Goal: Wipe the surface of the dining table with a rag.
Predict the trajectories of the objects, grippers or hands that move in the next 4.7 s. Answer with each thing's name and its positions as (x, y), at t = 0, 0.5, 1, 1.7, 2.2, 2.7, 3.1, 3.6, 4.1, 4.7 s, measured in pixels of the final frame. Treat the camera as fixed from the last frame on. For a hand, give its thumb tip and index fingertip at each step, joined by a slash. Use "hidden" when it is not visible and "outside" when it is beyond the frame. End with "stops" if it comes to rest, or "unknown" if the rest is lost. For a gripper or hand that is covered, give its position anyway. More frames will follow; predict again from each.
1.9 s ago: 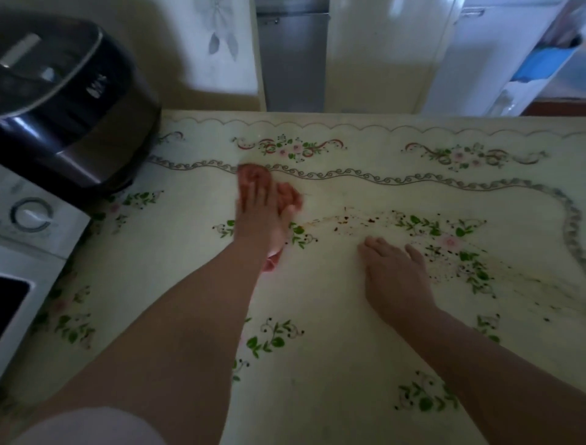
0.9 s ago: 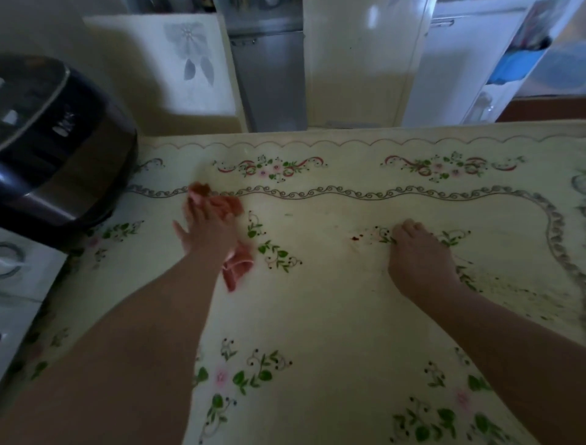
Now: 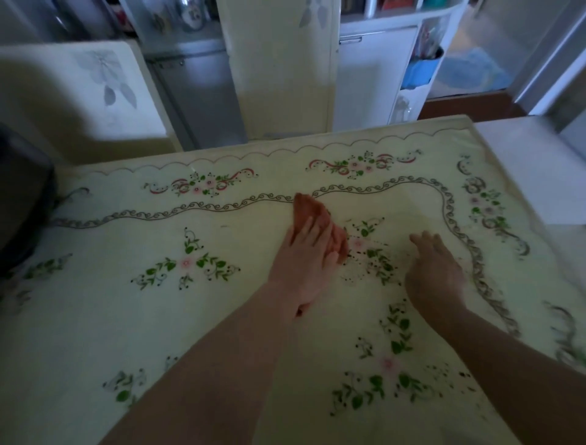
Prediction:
red-pink rag: (319, 237) (330, 282) (440, 266) (375, 341) (547, 405) outside outside outside outside (439, 272)
left hand: (335, 248)/(329, 216) (258, 270)/(244, 241) (295, 261)/(285, 232) (282, 296)/(278, 271) (405, 375)/(385, 340) outside/(486, 436) outside outside outside (479, 288)/(443, 251)
right hand: (423, 263)/(415, 228) (305, 269)/(314, 233) (419, 259)/(433, 224) (360, 342)/(357, 293) (530, 400)/(521, 342) outside outside outside outside outside/(559, 312)

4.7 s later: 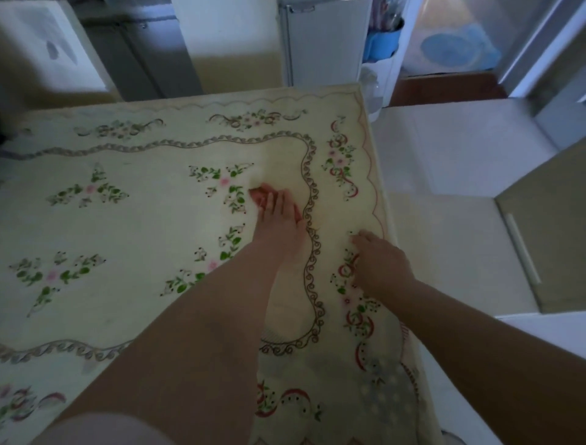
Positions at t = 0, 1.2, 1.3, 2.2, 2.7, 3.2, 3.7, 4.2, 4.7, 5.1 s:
red-pink rag: (273, 204) (314, 330) (305, 294) (330, 238) outside (345, 259) (306, 167) (331, 160) (351, 181) (301, 194)
left hand: (302, 218)/(282, 189) (370, 313)/(310, 312) (352, 287)/(316, 300) (361, 234)/(328, 222) (386, 398)/(340, 431) (380, 234)/(338, 237) (329, 172)/(307, 154) (352, 160)/(329, 149) (362, 185)/(357, 165) (245, 171)/(234, 172)
right hand: (358, 262)/(352, 237) (400, 245)/(385, 232) (402, 231)/(385, 218) (386, 198)/(361, 181) (395, 241)/(359, 231) (400, 192)/(378, 183) (363, 156)/(339, 133) (370, 141)/(342, 128) (362, 151)/(344, 135) (301, 203)/(291, 184)

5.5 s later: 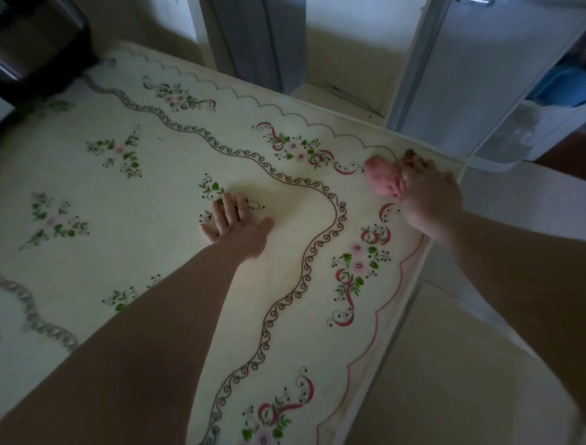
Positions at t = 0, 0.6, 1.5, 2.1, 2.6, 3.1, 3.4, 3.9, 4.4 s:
red-pink rag: (396, 176) (345, 264) (298, 160) (260, 148) (233, 135) (135, 199) (104, 244) (136, 377) outside
left hand: (268, 216)/(237, 192) (269, 220)/(238, 194) (195, 250)/(169, 222) (171, 281)/(141, 221) (147, 285)/(110, 225) (112, 314)/(50, 264) (110, 314)/(13, 296) (89, 373)/(77, 338) outside
right hand: (413, 191)/(402, 161) (363, 266)/(338, 243) (299, 169)/(297, 162) (267, 151)/(269, 140) (241, 139)/(243, 137) (126, 197)/(128, 195) (95, 244)/(104, 237) (150, 374)/(114, 353) outside/(247, 396)

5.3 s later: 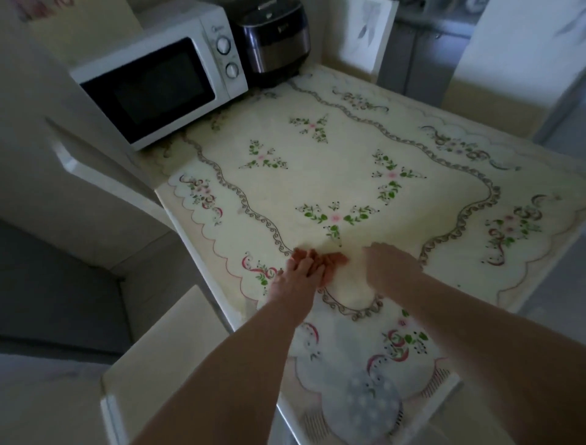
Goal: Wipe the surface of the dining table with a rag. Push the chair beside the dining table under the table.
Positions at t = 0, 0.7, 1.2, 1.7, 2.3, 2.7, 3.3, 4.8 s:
red-pink rag: (316, 266) (256, 163) (268, 187) (271, 201) (266, 291) (322, 371) (356, 392) (336, 393)
left hand: (303, 283)/(323, 257) (262, 166)/(263, 155) (255, 196)/(272, 179) (250, 210)/(273, 194) (266, 310)/(276, 285) (330, 406)/(342, 375) (355, 407)/(368, 388) outside
right hand: (377, 261)/(365, 257) (346, 237)/(344, 208) (347, 234)/(342, 207) (356, 228)/(336, 208) (379, 307)/(365, 286) (419, 386)/(403, 374) (442, 436)/(420, 405) outside

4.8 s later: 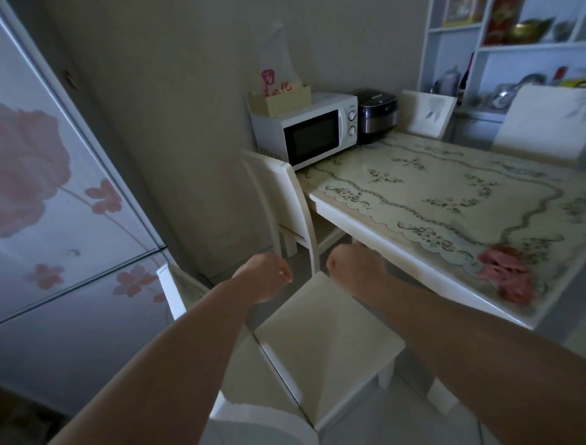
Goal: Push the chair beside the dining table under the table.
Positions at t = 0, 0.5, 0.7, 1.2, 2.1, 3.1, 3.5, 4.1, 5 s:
white high-backed dining chair: (279, 367) (279, 367) (279, 367) (279, 367) (297, 353) (342, 317) (358, 300) (347, 296) (356, 293)
left hand: (287, 272)/(292, 277) (227, 260)/(234, 265) (212, 267)/(219, 271) (176, 318)/(202, 302) (178, 311)/(206, 292) (250, 262)/(275, 250) (277, 247)/(303, 235) (283, 234)/(304, 212) (286, 225)/(294, 215)
right hand: (333, 260)/(336, 267) (264, 272)/(260, 284) (242, 280)/(234, 293) (213, 316)/(218, 321) (181, 341)/(209, 303) (265, 284)/(283, 257) (306, 261)/(319, 236) (304, 250)/(316, 223) (311, 237)/(327, 221)

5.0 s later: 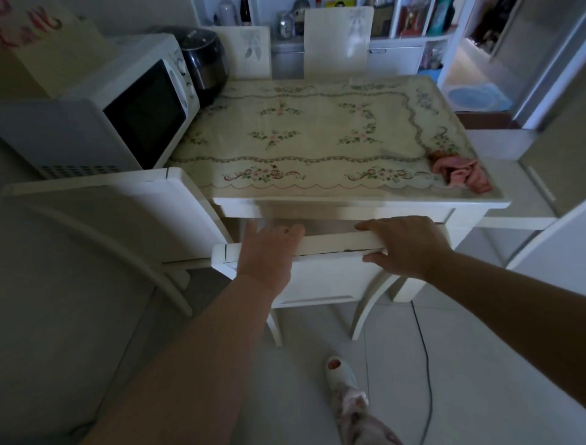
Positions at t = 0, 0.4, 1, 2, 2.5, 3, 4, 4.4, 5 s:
white high-backed dining chair: (322, 271) (321, 277) (315, 286) (306, 272) (304, 258) (301, 256) (242, 241) (242, 241) hidden
left hand: (284, 262)/(292, 241) (294, 272)/(299, 240) (306, 271)/(314, 210) (282, 245)/(299, 202) (280, 218)/(294, 180) (275, 206)/(289, 169) (456, 188)/(452, 190) outside outside
right hand: (360, 254)/(355, 218) (360, 263)/(354, 221) (348, 266)/(330, 212) (321, 242)/(310, 195) (315, 218)/(306, 177) (314, 212)/(308, 183) (513, 204)/(496, 198) outside outside

